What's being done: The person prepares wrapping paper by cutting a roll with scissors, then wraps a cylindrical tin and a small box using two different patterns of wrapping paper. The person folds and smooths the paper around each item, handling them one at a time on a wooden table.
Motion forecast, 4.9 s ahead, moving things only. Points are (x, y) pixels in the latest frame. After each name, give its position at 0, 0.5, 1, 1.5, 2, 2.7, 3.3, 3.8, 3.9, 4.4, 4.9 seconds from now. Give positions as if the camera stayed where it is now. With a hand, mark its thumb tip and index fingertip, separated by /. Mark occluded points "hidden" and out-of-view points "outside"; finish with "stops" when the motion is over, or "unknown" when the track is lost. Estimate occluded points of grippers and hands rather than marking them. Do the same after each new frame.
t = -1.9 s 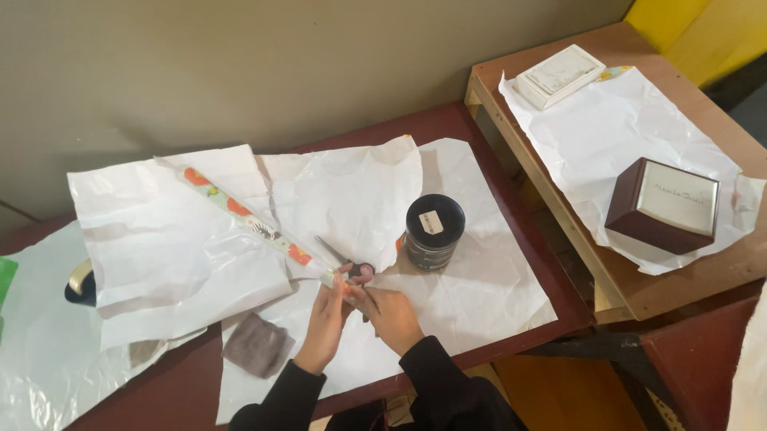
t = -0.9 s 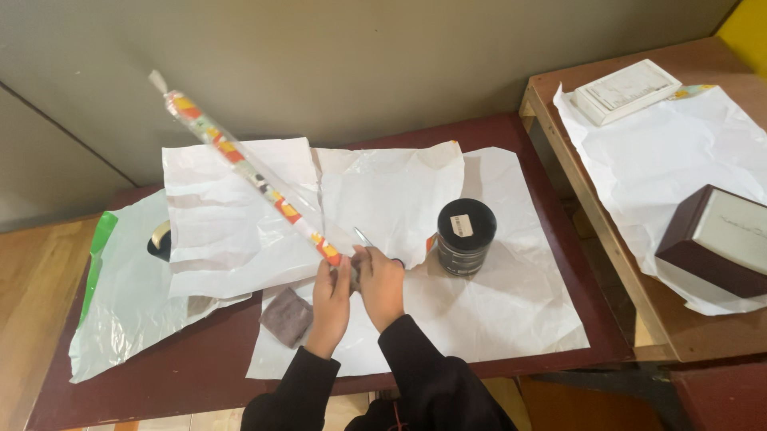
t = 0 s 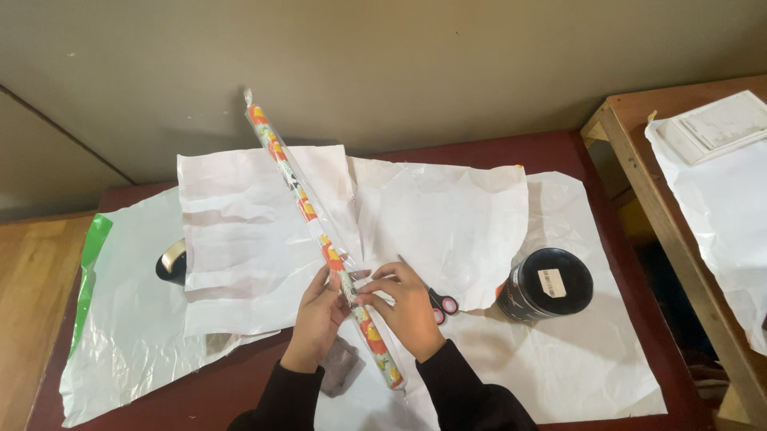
animal-print wrapping paper roll: (326, 245) (314, 236) (371, 301) (400, 280) (427, 310) (389, 300) (385, 300) (365, 310) (354, 313) (330, 309) (320, 311)
clear plastic sleeve: (328, 239) (319, 234) (371, 299) (398, 279) (423, 307) (390, 301) (386, 297) (369, 306) (359, 310) (338, 307) (326, 310)
left hand: (334, 270)/(347, 257) (328, 255)/(338, 245) (360, 294)/(370, 283) (358, 284)/(364, 289) (408, 326)/(408, 308) (350, 348)/(354, 340) (347, 380)/(350, 357) (296, 371)/(302, 348) (289, 386)/(295, 344) (251, 380)/(244, 370) (268, 420)/(262, 426)
right hand: (362, 299)/(365, 287) (336, 296)/(333, 288) (372, 293)/(371, 283) (422, 282)/(422, 280) (420, 298)/(418, 292) (409, 312)/(408, 315) (365, 344)/(360, 328) (367, 320)/(371, 317) (353, 318)/(361, 314) (302, 348)/(295, 324) (316, 367)/(300, 335)

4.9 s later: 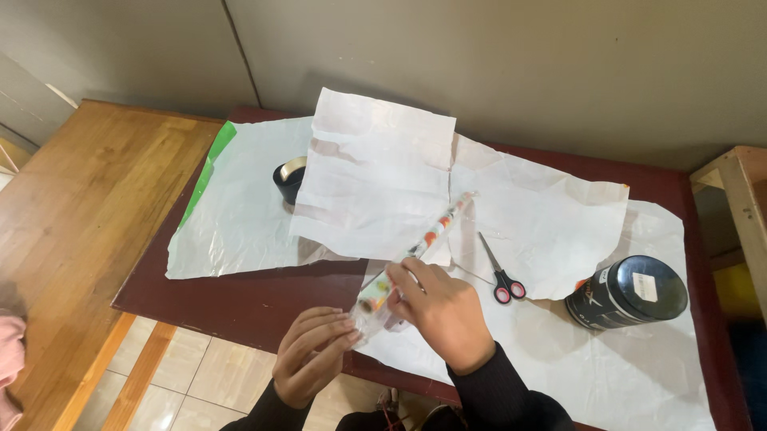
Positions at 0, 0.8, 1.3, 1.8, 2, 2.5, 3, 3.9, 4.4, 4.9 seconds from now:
animal-print wrapping paper roll: (416, 251) (596, 292) (645, 263) (545, 280) (496, 266) (536, 262) (522, 258) (557, 256) (587, 252) (587, 255)
clear plastic sleeve: (413, 255) (434, 311) (363, 204) (446, 177) (479, 197) stops
left hand: (348, 331)/(349, 331) (459, 304)/(456, 269) (317, 235)/(312, 242) (421, 186)/(395, 161) (495, 301)/(493, 240) (483, 270)/(472, 258) (454, 256)/(450, 240) (459, 268)/(445, 265) (435, 245)/(424, 242) (427, 215)/(410, 230)
right hand: (397, 300)/(396, 266) (727, 288)/(719, 280) outside (703, 283)/(680, 282) (652, 265)/(631, 267) (700, 247)/(672, 253) (711, 251)/(674, 256) (599, 225)/(586, 261) (630, 226)/(611, 261) (639, 239)/(617, 266)

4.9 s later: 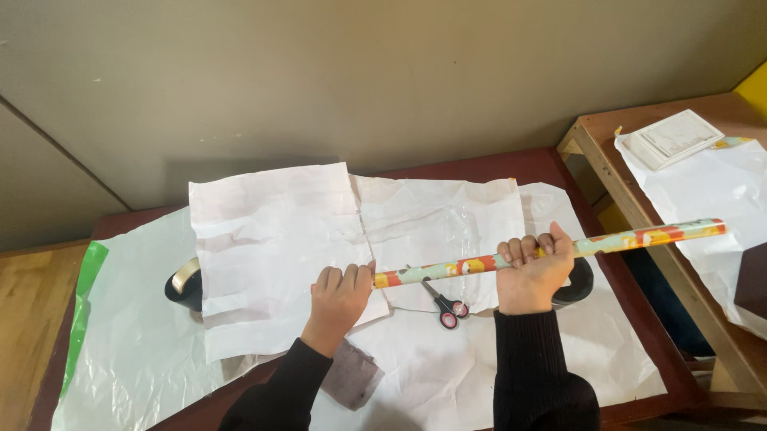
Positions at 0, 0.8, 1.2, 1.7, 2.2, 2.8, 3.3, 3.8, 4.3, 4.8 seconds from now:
animal-print wrapping paper roll: (521, 256) (486, 261) (479, 277) (508, 274) (513, 286) (541, 341) outside outside outside outside
left hand: (367, 263)/(355, 284) (400, 321)/(398, 272) (430, 318)/(425, 299) (421, 325)/(417, 319) (436, 320)/(433, 320) (477, 350)/(481, 342) outside outside outside outside
right hand: (558, 226)/(550, 255) (456, 252)/(464, 280) (447, 272)/(446, 289) (474, 270)/(465, 270) (504, 295)/(502, 284) (530, 351)/(546, 337) outside outside outside unknown

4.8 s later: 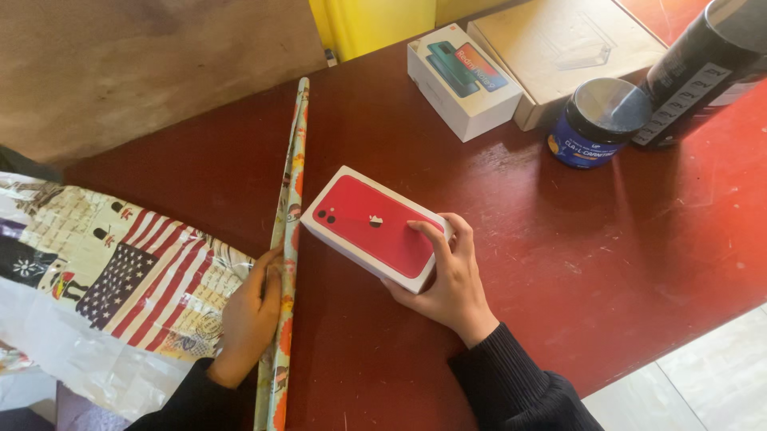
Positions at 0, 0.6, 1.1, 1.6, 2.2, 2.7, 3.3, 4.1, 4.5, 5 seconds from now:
animal-print wrapping paper roll: (288, 257) (287, 251) (273, 239) (276, 244) (274, 246) (281, 243) (337, 247) (376, 229) (371, 229) (365, 229)
red and white iPhone box: (375, 227) (376, 228) (377, 222) (382, 222) (421, 208) (391, 228) (438, 181) (588, 81) stops
white Redmi phone box: (464, 81) (464, 81) (464, 81) (464, 81) (464, 81) (464, 81) (464, 81) (464, 81) (485, 92) outside
left hand: (276, 268)/(279, 246) (283, 277)/(279, 247) (273, 278)/(267, 235) (284, 277)/(274, 237) (295, 274)/(277, 236) (284, 271)/(280, 240) (339, 249)/(333, 226) (381, 250)/(369, 221) (379, 252)/(366, 223) (374, 251)/(362, 222)
right hand: (388, 278)/(414, 223) (390, 278)/(413, 223) (391, 277)/(416, 219) (396, 274)/(418, 223) (415, 263)/(461, 229) (395, 289)/(438, 246) (487, 232)/(524, 161) (491, 113)/(541, 42) (478, 140)/(507, 82) (552, 40)/outside

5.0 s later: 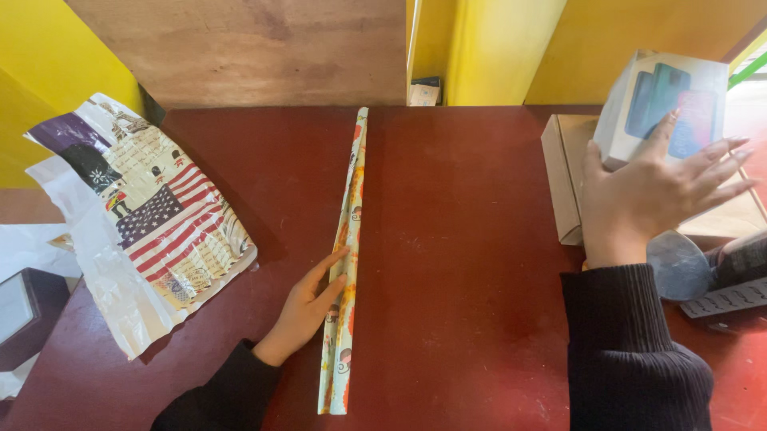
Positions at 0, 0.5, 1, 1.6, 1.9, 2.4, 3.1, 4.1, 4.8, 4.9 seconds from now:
animal-print wrapping paper roll: (348, 257) (345, 253) (325, 248) (333, 249) (292, 227) (313, 233) (331, 237) (336, 248) (343, 253) (346, 253)
white Redmi phone box: (665, 110) (650, 131) stops
left hand: (345, 281)/(349, 250) (342, 276)/(346, 246) (320, 274)/(319, 243) (323, 269)/(318, 237) (289, 255)/(291, 225) (295, 260)/(304, 235) (295, 264)/(308, 268) (285, 265)/(292, 272) (282, 259)/(285, 274) (282, 259)/(286, 273)
right hand: (596, 146)/(676, 115) (569, 193)/(581, 155) (471, 230)/(490, 203) (344, 287)/(353, 250) (312, 269)/(310, 237) (332, 268)/(342, 238) (355, 259)/(361, 253) (381, 276)/(390, 266) (406, 282)/(408, 274) (410, 285)/(412, 284)

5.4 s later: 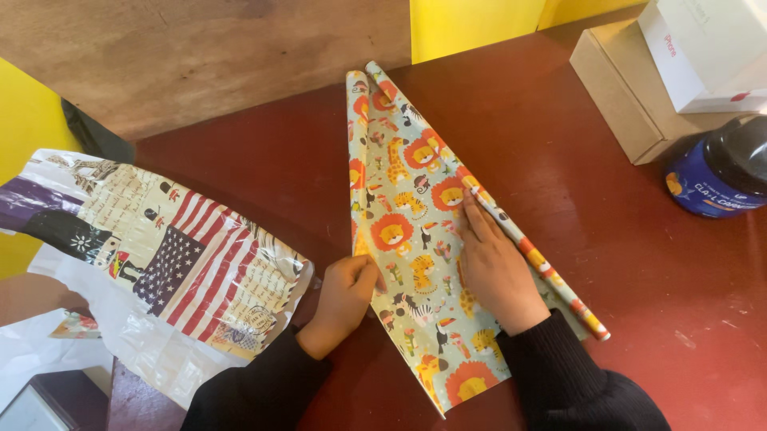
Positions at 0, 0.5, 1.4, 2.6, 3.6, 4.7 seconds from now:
animal-print wrapping paper roll: (425, 239) (447, 241) (453, 260) (452, 250) (450, 264) (454, 265)
left hand: (373, 267)/(378, 284) (372, 265)/(378, 283) (374, 271)/(355, 269) (363, 241)/(353, 228) (352, 260)/(339, 242) (380, 276)/(370, 269)
right hand: (462, 247)/(463, 218) (507, 212)/(522, 176) (575, 229)/(576, 188) (570, 256)/(541, 220) (573, 265)/(568, 228) (527, 238)/(547, 213)

